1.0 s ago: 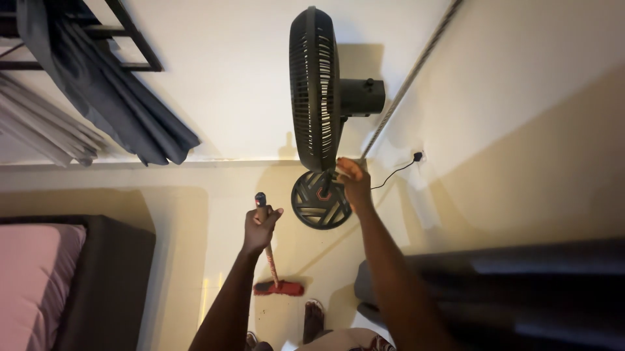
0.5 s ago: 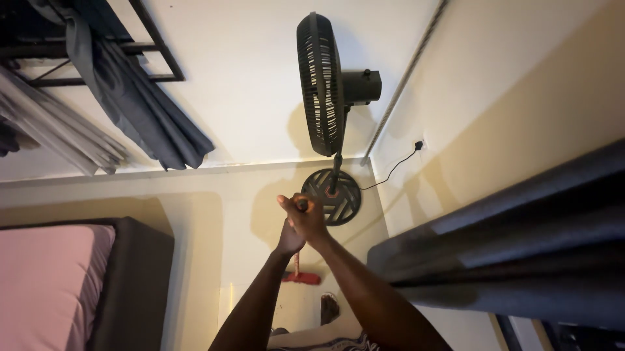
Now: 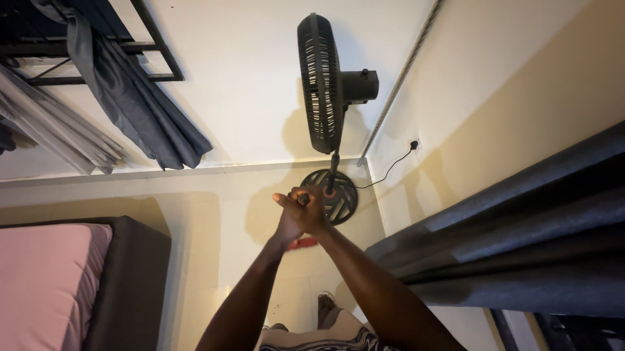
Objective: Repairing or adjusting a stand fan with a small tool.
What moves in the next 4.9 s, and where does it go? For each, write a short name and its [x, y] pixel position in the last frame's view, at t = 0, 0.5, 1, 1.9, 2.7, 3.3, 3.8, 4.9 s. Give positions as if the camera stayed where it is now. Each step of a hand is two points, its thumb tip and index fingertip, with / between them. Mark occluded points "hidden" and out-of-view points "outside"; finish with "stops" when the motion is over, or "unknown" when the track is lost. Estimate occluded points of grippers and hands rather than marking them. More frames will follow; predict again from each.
broom with red head: [301, 226] [307, 225] [343, 251] [355, 244] [329, 244] [326, 268] [338, 268] outside
left hand: [311, 210]/[309, 204] [326, 216]/[329, 210] [361, 242]/[365, 231] [366, 250]/[372, 243] [347, 250]/[350, 243] [346, 264]/[347, 259] [356, 281]/[362, 275] outside
right hand: [276, 197]/[300, 212] [299, 210]/[313, 220] [340, 219]/[346, 233] [349, 226]/[352, 238] [330, 230]/[334, 246] [329, 234]/[332, 254] [340, 272]/[338, 279] outside

